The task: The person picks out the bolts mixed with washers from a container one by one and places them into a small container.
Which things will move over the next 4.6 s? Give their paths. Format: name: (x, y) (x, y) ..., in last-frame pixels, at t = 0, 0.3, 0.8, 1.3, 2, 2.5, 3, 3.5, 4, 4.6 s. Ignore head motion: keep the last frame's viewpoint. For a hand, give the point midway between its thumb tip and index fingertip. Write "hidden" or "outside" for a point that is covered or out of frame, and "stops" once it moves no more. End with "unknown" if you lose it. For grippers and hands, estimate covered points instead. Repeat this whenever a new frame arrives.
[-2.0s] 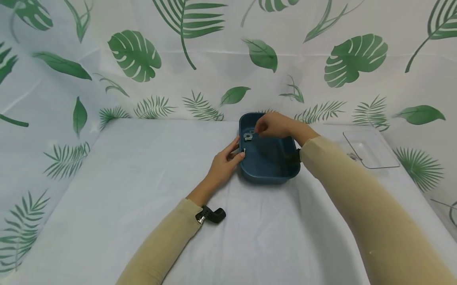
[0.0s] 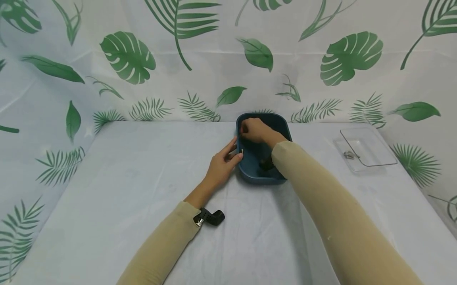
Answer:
small silver bolt: hidden hidden (243, 137) (243, 139) (266, 137) (313, 139) (360, 141) (358, 152) hidden hidden
right hand: (249, 135) (249, 133) (251, 137) (250, 139) (272, 138) (320, 142) (365, 144) (367, 152) (361, 152) (348, 131)

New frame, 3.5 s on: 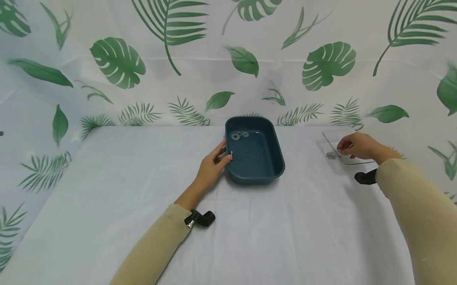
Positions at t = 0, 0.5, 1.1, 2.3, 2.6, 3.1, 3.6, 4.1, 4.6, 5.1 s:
small silver bolt: (231, 153) (231, 153) (231, 153) (231, 153) (231, 153) (236, 155) (240, 158) (241, 159) (250, 154) (273, 147)
right hand: (347, 152) (342, 152) (329, 132) (246, 152) (240, 155) (241, 153) (249, 158) (249, 159) (257, 154) (281, 148)

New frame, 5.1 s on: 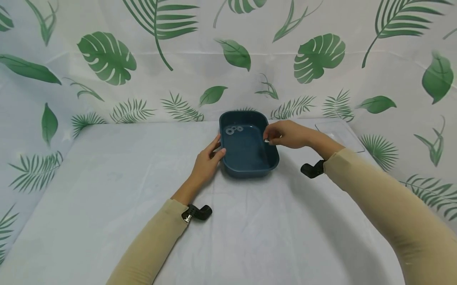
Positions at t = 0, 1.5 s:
small silver bolt: (267, 141) (328, 139)
right hand: (275, 142) (336, 140)

